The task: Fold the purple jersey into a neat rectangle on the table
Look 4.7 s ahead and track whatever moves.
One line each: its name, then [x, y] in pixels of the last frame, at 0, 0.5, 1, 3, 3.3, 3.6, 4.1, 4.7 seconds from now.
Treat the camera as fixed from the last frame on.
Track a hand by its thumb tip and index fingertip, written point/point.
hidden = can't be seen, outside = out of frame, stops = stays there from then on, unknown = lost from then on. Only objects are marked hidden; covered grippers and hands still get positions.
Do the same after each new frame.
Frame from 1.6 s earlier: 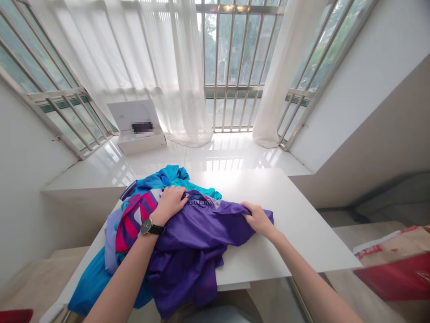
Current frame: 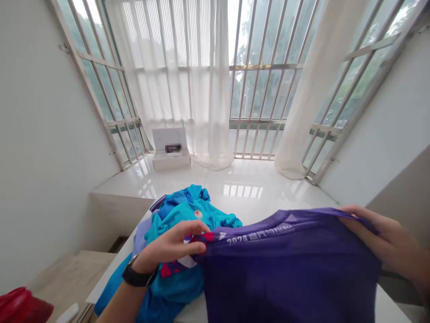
purple jersey: [286, 274] [259, 251] [257, 254] [236, 260] [234, 258] [238, 257] [246, 259] [251, 263]
right hand: [326, 215]/[321, 215] [295, 161]/[297, 167] [263, 262]/[265, 247] [297, 254]/[298, 250] unknown

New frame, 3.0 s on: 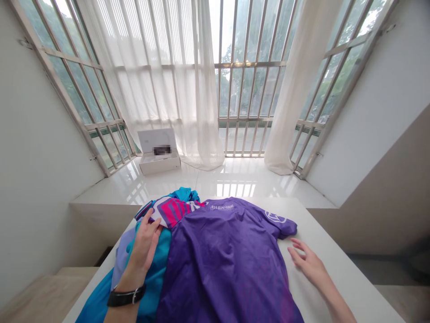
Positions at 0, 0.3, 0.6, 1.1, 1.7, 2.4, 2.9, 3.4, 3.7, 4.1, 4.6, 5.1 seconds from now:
purple jersey: [225, 265] [224, 263] [227, 261] [237, 262] [242, 265] [240, 275] [240, 268] [240, 264] [243, 263] [235, 266] [235, 267] [235, 262]
left hand: [160, 217]/[155, 206] [162, 221]/[160, 212] [161, 224]/[160, 214] [217, 229]/[217, 216] [226, 237]/[224, 222] stops

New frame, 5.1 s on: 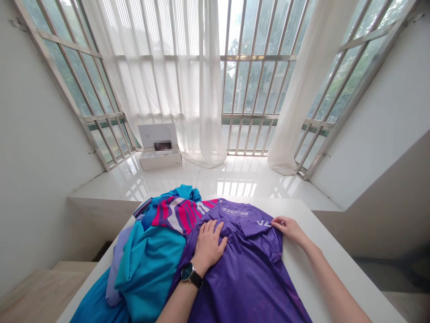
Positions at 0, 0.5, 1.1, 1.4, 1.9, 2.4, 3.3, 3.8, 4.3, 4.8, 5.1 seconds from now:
purple jersey: [236, 265] [237, 265] [235, 253] [234, 246] [237, 240] [230, 242] [229, 252] [231, 250] [228, 253] [229, 257] [236, 259]
left hand: [225, 237]/[223, 223] [228, 234]/[222, 223] [250, 219]/[249, 219] [243, 206]/[242, 206] [246, 208]/[252, 208] [242, 218]/[245, 211] [232, 231]/[227, 217] [236, 228]/[226, 212] [178, 231]/[173, 220] [183, 212]/[175, 203] [216, 214]/[207, 198]
right hand: [272, 222]/[273, 224] [267, 231]/[266, 228] [264, 241]/[259, 242] [265, 244]/[262, 245] [275, 213]/[270, 210] [270, 212]/[268, 213] [245, 229]/[248, 218] unknown

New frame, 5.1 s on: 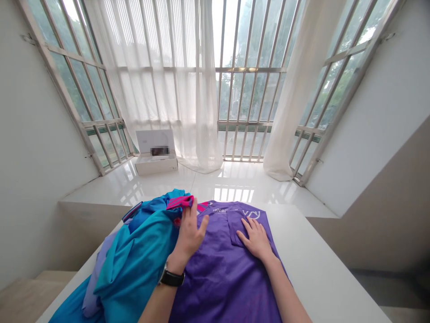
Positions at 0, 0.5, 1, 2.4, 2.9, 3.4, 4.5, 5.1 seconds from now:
purple jersey: [225, 266] [226, 266] [223, 262] [224, 257] [222, 263] [224, 265] [229, 264] [230, 265]
left hand: [205, 218]/[197, 202] [223, 246]/[225, 229] [207, 213]/[207, 212] [196, 203]/[197, 203] [227, 232]/[224, 217] [228, 229]/[223, 215] [229, 232]/[226, 218] [228, 231]/[226, 218]
right hand: [238, 232]/[243, 220] [239, 232]/[243, 220] [237, 234]/[239, 222] [223, 241]/[217, 240] [238, 232]/[246, 219] [237, 230]/[244, 216] [234, 232]/[238, 217] [233, 232]/[238, 218]

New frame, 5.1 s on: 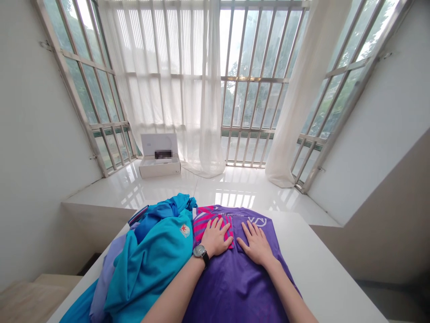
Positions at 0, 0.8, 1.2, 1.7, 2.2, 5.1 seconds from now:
purple jersey: [235, 271] [236, 270] [237, 271] [242, 294] [244, 317] [234, 289]
left hand: [233, 237]/[230, 223] [230, 231]/[223, 217] [230, 227]/[223, 215] [184, 315]/[188, 299] outside/[180, 316] [297, 275]/[287, 264]

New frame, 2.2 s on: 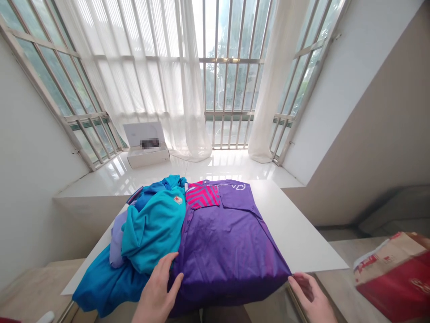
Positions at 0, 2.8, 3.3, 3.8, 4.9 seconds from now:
purple jersey: [225, 242] [219, 232] [219, 232] [218, 232] [221, 225]
left hand: [181, 267]/[180, 251] [263, 216]/[258, 212] unknown

